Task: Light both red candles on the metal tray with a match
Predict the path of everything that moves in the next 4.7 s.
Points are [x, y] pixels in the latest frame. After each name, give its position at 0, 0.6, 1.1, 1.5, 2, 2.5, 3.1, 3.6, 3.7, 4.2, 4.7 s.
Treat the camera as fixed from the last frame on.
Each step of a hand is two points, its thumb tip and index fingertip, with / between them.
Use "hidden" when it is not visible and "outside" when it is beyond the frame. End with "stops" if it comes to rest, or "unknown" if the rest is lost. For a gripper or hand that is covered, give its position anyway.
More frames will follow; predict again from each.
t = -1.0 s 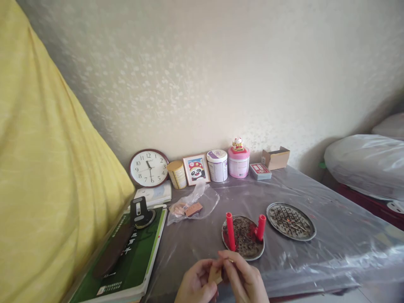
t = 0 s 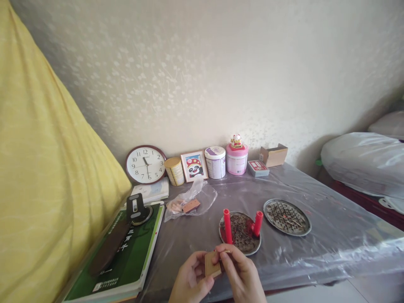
brown cardboard match striker: [212, 264] [202, 259] [203, 259] [204, 258] [203, 257] [201, 259] [171, 246] [198, 257] [201, 259] [190, 260] [162, 240]
wooden matchstick: [226, 252] [230, 245] [223, 254] [219, 261] [219, 264] [216, 267] [223, 244] [222, 252] [220, 255] [222, 245] [223, 244]
left hand: [212, 276]/[212, 257] [195, 267]/[207, 252] [197, 268]/[208, 251] [199, 269]/[207, 250] [200, 266]/[206, 250] [199, 267]/[204, 253] [162, 252]/[175, 240] [197, 267]/[201, 252] [200, 269]/[203, 253] [186, 275]/[192, 252] [158, 242]/[166, 234]
right hand: [222, 252]/[214, 252] [231, 248]/[225, 243] [229, 258]/[225, 256] [228, 268]/[223, 267] [226, 271]/[221, 267] [225, 274]/[221, 277] [227, 245]/[224, 248] [226, 254]/[223, 255] [226, 258]/[223, 259] [228, 244]/[225, 249] [231, 244]/[230, 253]

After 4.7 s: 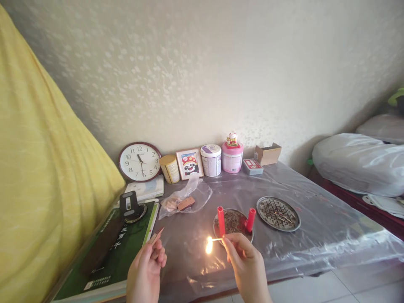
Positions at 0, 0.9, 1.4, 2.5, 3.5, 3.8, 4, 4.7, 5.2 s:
wooden matchstick: [216, 240] [217, 239] [218, 238] [232, 210] [228, 211] [229, 210] [236, 207] [261, 210] [260, 211]
right hand: [224, 240]/[223, 249] [226, 237]/[224, 248] [227, 235]/[225, 245] [240, 214]/[240, 215] [236, 217]/[236, 216] [238, 215]/[238, 216] [246, 211]/[245, 212] [268, 212]/[268, 214] [267, 213]/[266, 215]

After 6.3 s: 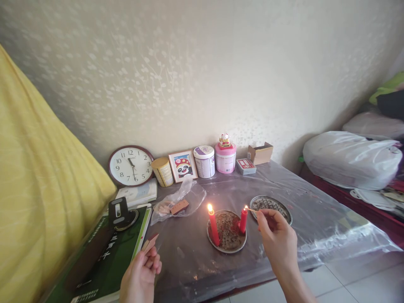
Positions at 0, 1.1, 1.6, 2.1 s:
wooden matchstick: [252, 210] [275, 210] [267, 213] [262, 214]
right hand: [258, 213]/[257, 215] [279, 210]/[278, 212] [271, 213]/[269, 214] [266, 213]/[263, 214]

